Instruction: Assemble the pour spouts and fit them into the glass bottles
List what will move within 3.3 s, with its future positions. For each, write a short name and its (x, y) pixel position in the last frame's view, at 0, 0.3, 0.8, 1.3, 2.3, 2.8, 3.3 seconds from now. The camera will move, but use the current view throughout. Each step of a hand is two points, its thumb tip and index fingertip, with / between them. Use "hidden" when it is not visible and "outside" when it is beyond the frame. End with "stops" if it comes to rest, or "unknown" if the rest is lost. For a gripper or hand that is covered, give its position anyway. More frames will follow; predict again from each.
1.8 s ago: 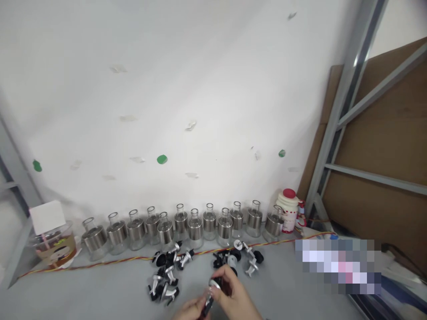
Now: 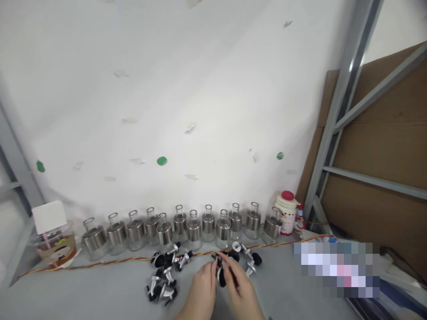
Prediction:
silver and black pour spout: (220, 271) (222, 274) (235, 257) (225, 270) (219, 278) (221, 277) (202, 264)
left hand: (213, 265)/(221, 267) (216, 267)/(221, 266) (214, 256)/(215, 252) (218, 272)/(224, 279) (219, 285)/(215, 302) (217, 275)/(216, 296) (200, 270)/(203, 269)
right hand: (225, 267)/(218, 255) (225, 271)/(222, 251) (244, 245)/(242, 238) (226, 257)/(225, 254) (219, 265)/(222, 282) (223, 264)/(224, 279) (236, 255)/(237, 257)

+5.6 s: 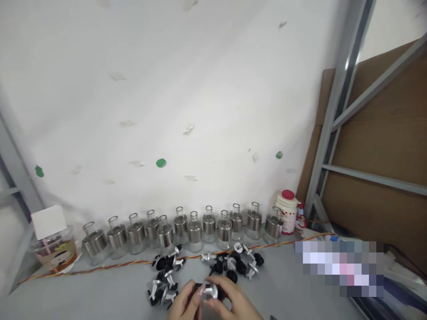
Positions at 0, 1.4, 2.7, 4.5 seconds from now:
silver and black pour spout: (208, 292) (220, 291) hidden (205, 286)
left hand: (204, 287)/(201, 303) (216, 268)/(220, 293) (215, 266)/(214, 272) (197, 280)/(199, 287)
right hand: (210, 303)/(205, 282) (221, 301)/(212, 285) (240, 245)/(237, 242) (224, 276)/(225, 279)

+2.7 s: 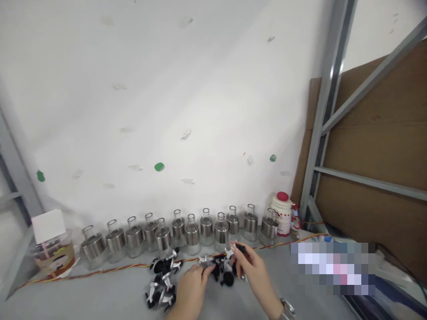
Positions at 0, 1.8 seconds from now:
left hand: (211, 267)/(210, 274) (193, 283)/(195, 290)
right hand: (234, 246)/(232, 243) (220, 278)/(221, 281)

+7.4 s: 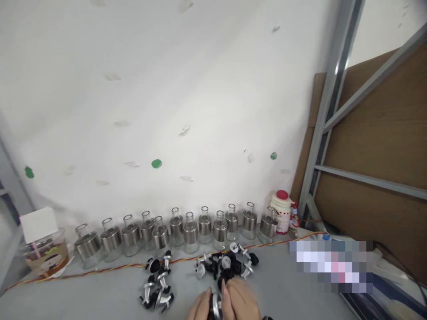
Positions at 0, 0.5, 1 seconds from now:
silver pour spout body: (216, 306) (254, 244) hidden
black spout cap: (211, 307) (201, 292) (194, 281)
right hand: (228, 288)/(220, 297) (259, 234)/(258, 256) (256, 242)/(255, 252)

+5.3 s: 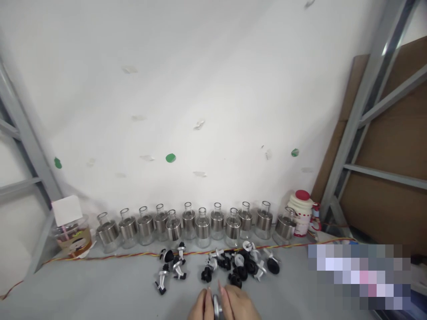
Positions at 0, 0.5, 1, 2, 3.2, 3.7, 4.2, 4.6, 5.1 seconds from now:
silver pour spout body: hidden (219, 298) (224, 296) (260, 240) hidden hidden hidden hidden hidden
black spout cap: hidden (215, 300) (218, 297) (188, 277) hidden hidden hidden hidden hidden
silver and black pour spout: (179, 269) (179, 269) (179, 269) hidden (210, 291) (212, 296) (211, 298) (229, 279) hidden

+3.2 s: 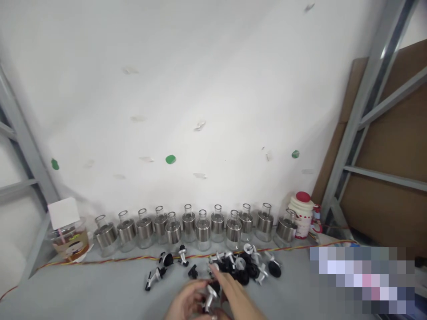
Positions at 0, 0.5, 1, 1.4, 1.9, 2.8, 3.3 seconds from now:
silver and black pour spout: (211, 296) (213, 301) (212, 303) (231, 283) hidden hidden hidden
silver pour spout body: hidden hidden hidden hidden (229, 260) (239, 262) (242, 266)
right hand: (225, 307)/(211, 269) (221, 314)/(208, 282) outside/(209, 283) (242, 286)/(230, 271) (246, 278)/(230, 265) (239, 263)/(235, 263) (241, 263)/(234, 256)

